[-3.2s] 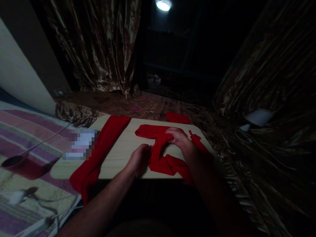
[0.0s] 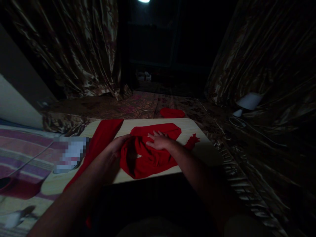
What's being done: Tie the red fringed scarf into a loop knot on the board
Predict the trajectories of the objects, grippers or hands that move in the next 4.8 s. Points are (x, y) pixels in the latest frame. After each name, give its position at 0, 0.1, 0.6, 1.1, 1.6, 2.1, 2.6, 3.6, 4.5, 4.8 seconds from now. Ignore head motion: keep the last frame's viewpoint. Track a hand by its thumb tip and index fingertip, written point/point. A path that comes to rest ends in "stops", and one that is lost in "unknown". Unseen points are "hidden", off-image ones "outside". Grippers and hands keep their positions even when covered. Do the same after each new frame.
red fringed scarf: (149, 150) (150, 150) (151, 147) (149, 150) (145, 144) (140, 140) (164, 135) (161, 139) (158, 141) (159, 141)
left hand: (134, 137)/(136, 138) (135, 135)/(137, 136) (135, 135)/(133, 129) (113, 155)/(119, 138) (62, 136)/(89, 119) (103, 104)/(123, 100) (155, 118)/(155, 115) (154, 152)/(151, 137) stops
right hand: (145, 143)/(148, 133) (144, 141)/(148, 131) (150, 136)/(150, 130) (150, 146)/(149, 136) (151, 147)/(149, 137) (150, 143)/(147, 134) (183, 119)/(173, 118) unknown

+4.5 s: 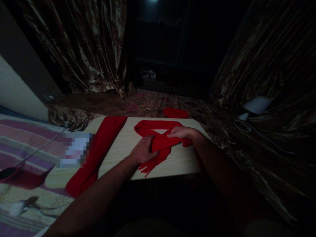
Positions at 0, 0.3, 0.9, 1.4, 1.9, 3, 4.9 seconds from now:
red fringed scarf: (162, 141) (162, 141) (162, 141) (163, 141) (167, 141) (160, 139) (168, 139)
left hand: (158, 152)/(155, 136) (158, 152)/(155, 136) (158, 152)/(151, 137) (155, 151)/(154, 134) (155, 153)/(161, 143) (156, 146)/(155, 142) (158, 151)/(161, 142)
right hand: (167, 138)/(173, 139) (169, 138)/(172, 138) (174, 138)/(178, 137) (173, 140)/(175, 137) (191, 141)/(192, 139) (161, 145)/(161, 135) (201, 125)/(202, 123)

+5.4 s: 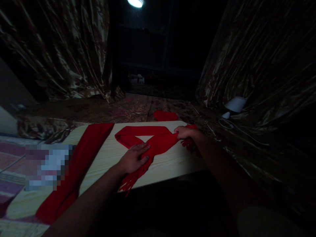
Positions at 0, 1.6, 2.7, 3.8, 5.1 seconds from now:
red fringed scarf: (158, 143) (155, 139) (156, 139) (159, 136) (158, 140)
right hand: (180, 139)/(177, 138) (188, 133)/(185, 132) unknown

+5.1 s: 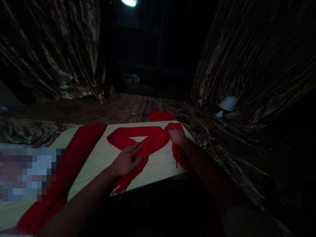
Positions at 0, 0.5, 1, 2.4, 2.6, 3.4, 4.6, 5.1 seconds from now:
red fringed scarf: (153, 140) (152, 137) (151, 137) (154, 131) (154, 132) (152, 133) (149, 138) (148, 138)
left hand: (142, 157)/(142, 145) (143, 157)/(143, 141) (143, 159)/(145, 145) (145, 150)/(146, 140) (145, 151)/(145, 141) (140, 147)/(143, 140) (133, 145)/(135, 144) (134, 145)/(136, 144)
right hand: (172, 136)/(169, 133) (168, 120)/(170, 117) unknown

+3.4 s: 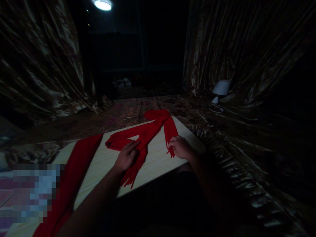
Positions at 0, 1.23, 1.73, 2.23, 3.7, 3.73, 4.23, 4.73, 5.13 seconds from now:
red fringed scarf: (147, 133) (144, 138) (144, 138) (144, 138) (143, 139) (143, 139) (143, 139) (143, 139) (142, 141)
left hand: (136, 149)/(138, 142) (130, 148)/(132, 147) (130, 148)/(133, 147) (130, 147)/(132, 147) (107, 148)/(107, 146) (106, 149)/(106, 147) (123, 155)/(123, 154) (128, 162)/(127, 159) (127, 157)/(125, 155)

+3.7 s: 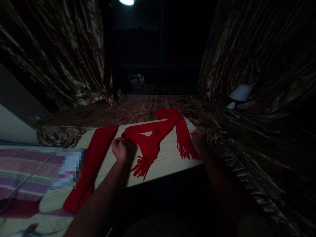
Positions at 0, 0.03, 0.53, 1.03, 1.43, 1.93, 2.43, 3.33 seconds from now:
left hand: (123, 140)/(123, 138) (123, 140)/(122, 138) (137, 148)/(137, 147) (142, 155)/(140, 153) (141, 150)/(139, 148) (140, 153)/(140, 149) (144, 160)/(147, 160) (147, 155)/(150, 147)
right hand: (193, 135)/(191, 134) (193, 135)/(191, 134) (192, 136)/(190, 135) (189, 134)/(187, 133) (156, 148)/(158, 146) (153, 149)/(154, 142) (151, 157)/(152, 155) (153, 155)/(151, 157)

